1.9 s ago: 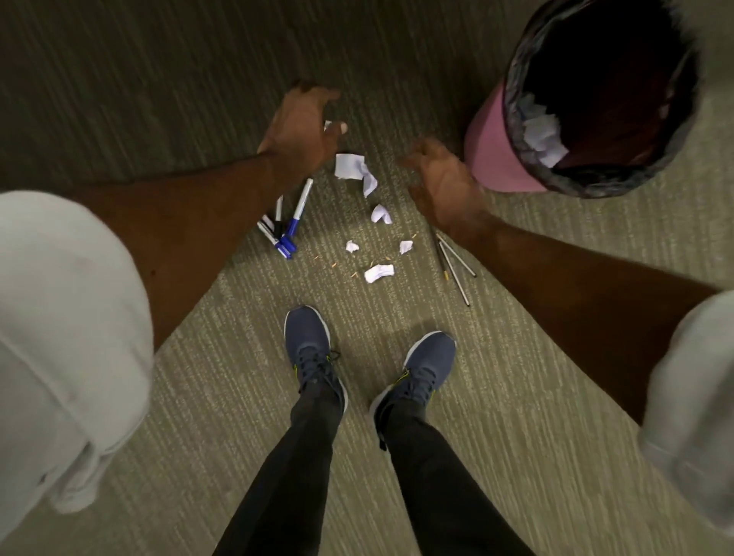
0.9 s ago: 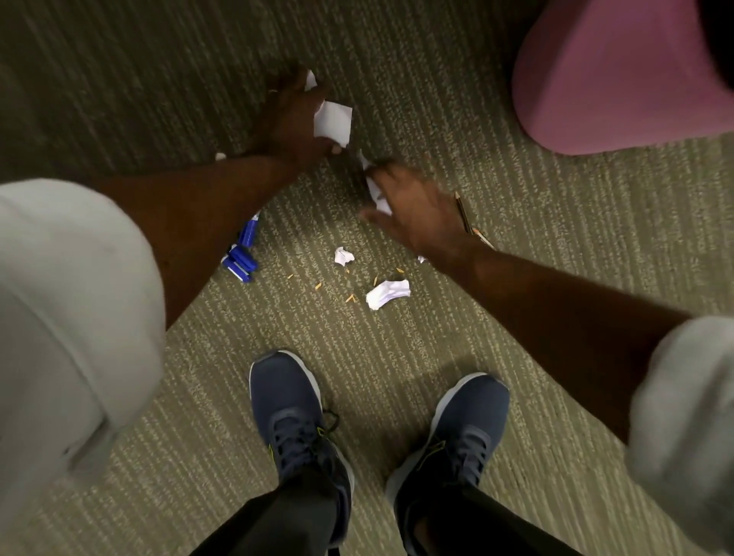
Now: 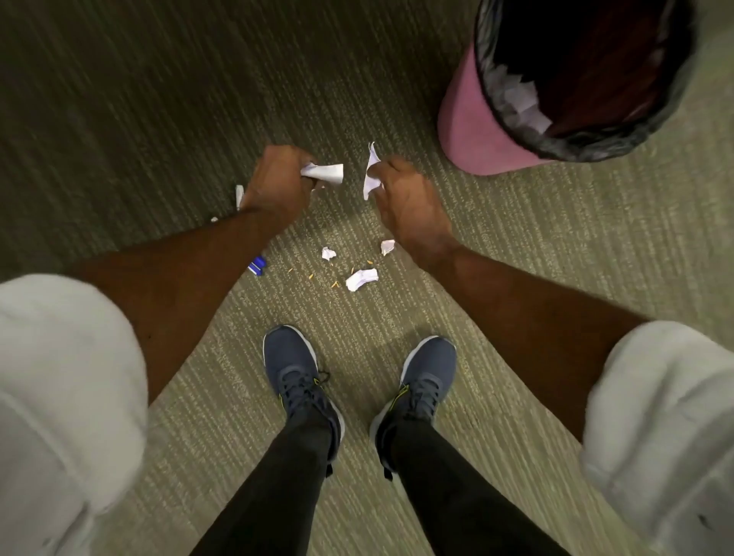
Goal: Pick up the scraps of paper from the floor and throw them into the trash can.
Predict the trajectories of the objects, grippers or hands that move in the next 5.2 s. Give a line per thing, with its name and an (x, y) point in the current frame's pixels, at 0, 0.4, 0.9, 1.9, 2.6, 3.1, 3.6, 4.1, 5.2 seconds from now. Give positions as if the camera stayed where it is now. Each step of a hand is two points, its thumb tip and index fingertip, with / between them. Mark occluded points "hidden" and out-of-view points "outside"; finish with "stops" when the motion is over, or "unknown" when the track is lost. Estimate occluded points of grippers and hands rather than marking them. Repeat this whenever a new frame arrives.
flat white paper scrap: (325, 173) (450, 76) (659, 2) hidden hidden hidden hidden hidden hidden
twisted white paper scraps: (372, 172) (512, 79) (669, 53) hidden hidden hidden hidden hidden hidden
small crumpled paper ball: (328, 253) (328, 253) (328, 253) (328, 253) (328, 253) (327, 233) (326, 211) (324, 201) (560, 3)
oblong crumpled paper scrap: (361, 279) (361, 279) (361, 279) (361, 279) (361, 279) (352, 295) (369, 258) (370, 258) (615, 29)
small white paper scrap: (388, 246) (388, 246) (388, 246) (388, 246) (388, 246) (388, 246) hidden hidden (643, 42)
left hand: (314, 177)/(313, 169) (427, 101)/(426, 86) (607, 21)/outside (392, 194)/(380, 145) (332, 282)/(332, 247) (321, 269)/(327, 263) (327, 212)/(330, 207) (323, 200)/(328, 203) (577, 0)/outside
right hand: (382, 188)/(372, 173) (508, 105)/(505, 82) (656, 48)/(659, 32) (461, 222)/(462, 199) (365, 303)/(349, 272) (368, 290)/(355, 284) (381, 261)/(377, 242) (380, 257)/(377, 247) (658, 41)/(649, 20)

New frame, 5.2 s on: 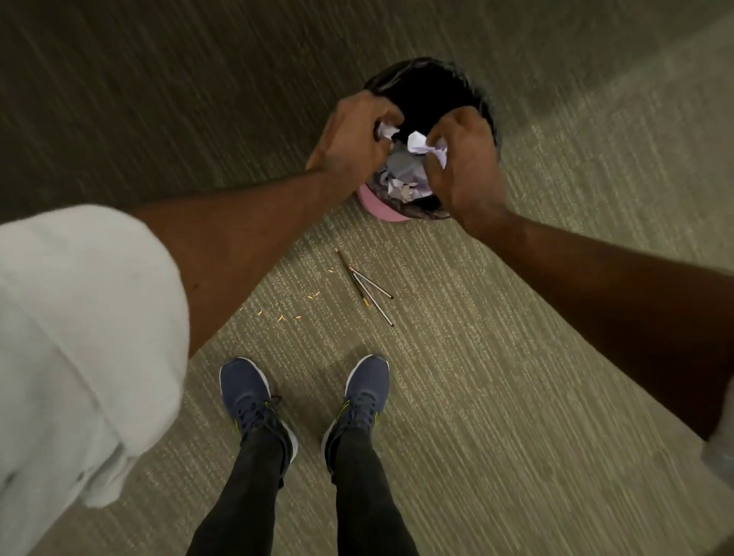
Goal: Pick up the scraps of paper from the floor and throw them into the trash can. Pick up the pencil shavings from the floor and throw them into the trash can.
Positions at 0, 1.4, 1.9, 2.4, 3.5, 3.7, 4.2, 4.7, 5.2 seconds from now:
left hand: (386, 137)/(397, 109) (258, 346)/(263, 338) (282, 326)/(285, 324) (272, 317)/(279, 317) (261, 315)/(262, 307) (265, 316)/(264, 308) (264, 317)/(266, 309) (266, 316)/(267, 308) (300, 300)/(303, 295)
right hand: (439, 156)/(434, 143) (316, 341)/(314, 334) (299, 326)/(294, 320) (301, 320)/(297, 317) (308, 295)/(304, 293) (317, 282)/(323, 266) (310, 285)/(308, 282) (323, 297)/(322, 289) (322, 292)/(319, 288)

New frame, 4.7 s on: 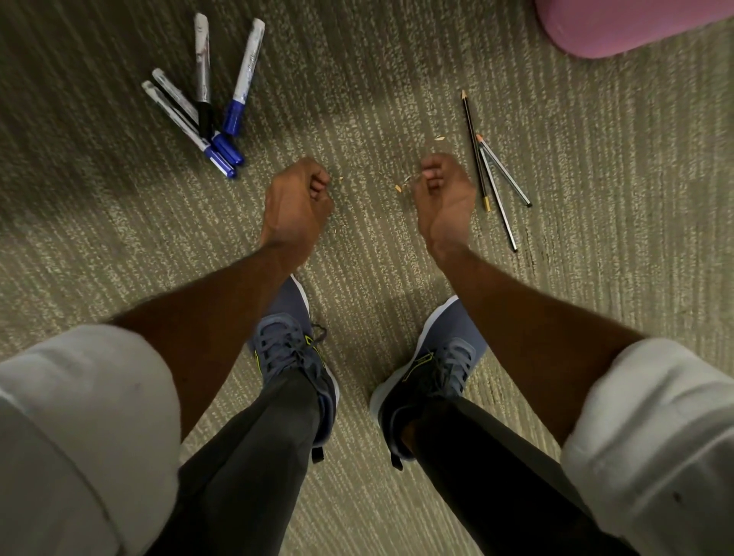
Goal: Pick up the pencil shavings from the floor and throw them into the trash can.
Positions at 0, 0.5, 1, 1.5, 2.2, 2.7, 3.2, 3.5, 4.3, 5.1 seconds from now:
left hand: (322, 196)/(326, 182) (389, 178)/(392, 170) (398, 180)/(407, 173) (405, 180)/(411, 175) (411, 187)/(415, 176) (420, 171)/(422, 157) unknown
right hand: (426, 181)/(427, 165) (427, 170)/(421, 162) (443, 144)/(450, 135) (450, 142)/(447, 141) (461, 155)/(461, 127) (563, 123)/(542, 112) outside unknown

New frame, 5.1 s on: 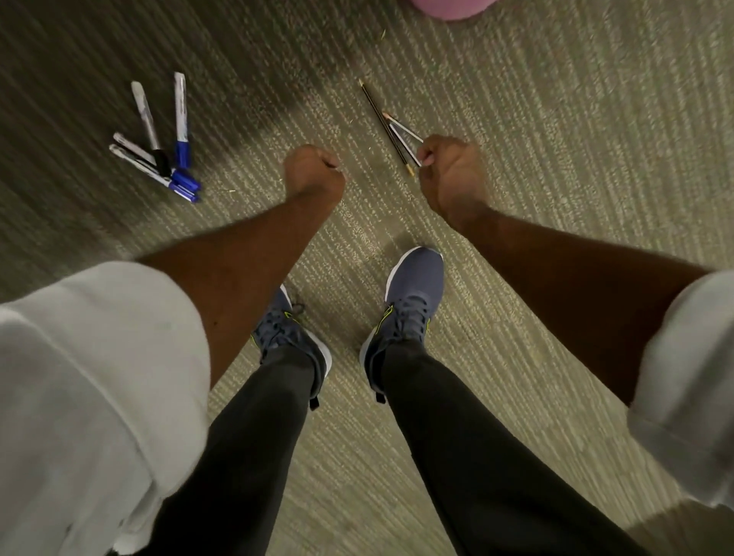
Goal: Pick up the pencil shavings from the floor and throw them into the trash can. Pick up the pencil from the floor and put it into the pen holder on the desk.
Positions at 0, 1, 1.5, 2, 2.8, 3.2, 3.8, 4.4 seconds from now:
left hand: (340, 177)/(336, 164) (323, 186)/(327, 180) (325, 176)/(323, 170) (305, 153)/(304, 154) outside outside outside (377, 180)/(373, 178)
right hand: (433, 161)/(421, 160) (387, 50)/(377, 38) unknown

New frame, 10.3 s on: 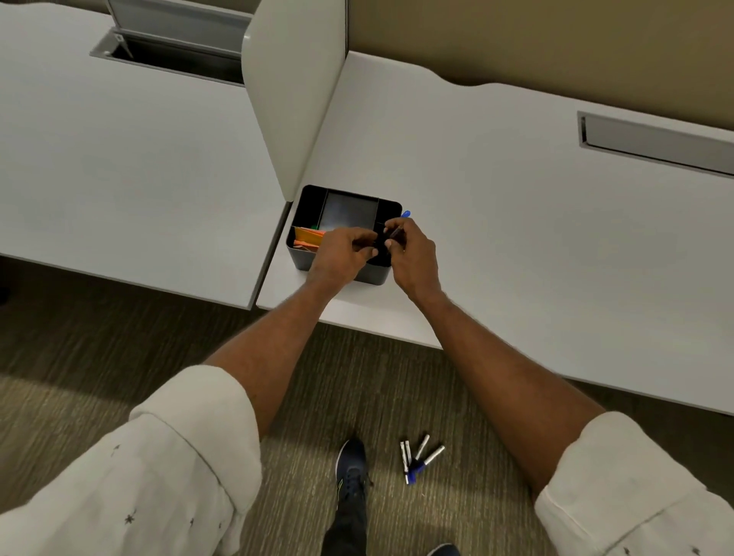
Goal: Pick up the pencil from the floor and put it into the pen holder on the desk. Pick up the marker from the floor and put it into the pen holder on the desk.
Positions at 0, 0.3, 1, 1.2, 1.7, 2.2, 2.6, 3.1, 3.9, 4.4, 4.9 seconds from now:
black pencil: (377, 242) (385, 256) hidden hidden hidden hidden hidden hidden hidden hidden hidden
black-capped and blue-capped marker pair: (425, 454) (425, 454) (425, 454) (425, 454) (425, 454) (425, 454) (425, 454) (425, 454) (431, 461) (435, 469) (431, 467)
left hand: (376, 252)/(374, 236) (379, 258)/(377, 238) (467, 348)/(438, 301) (526, 429)/(499, 369) outside/(552, 522) outside outside/(464, 549) (421, 511)/(432, 493) (407, 473)/(412, 469) (403, 477)/(407, 471) (412, 475)/(408, 473)
right hand: (394, 243)/(391, 226) (408, 250)/(404, 228) (506, 353)/(516, 313) (577, 430)/(584, 377) outside/(639, 523) outside outside/(520, 555) (477, 514)/(457, 486) (430, 468)/(421, 455) (438, 479)/(431, 463) (432, 476)/(434, 471)

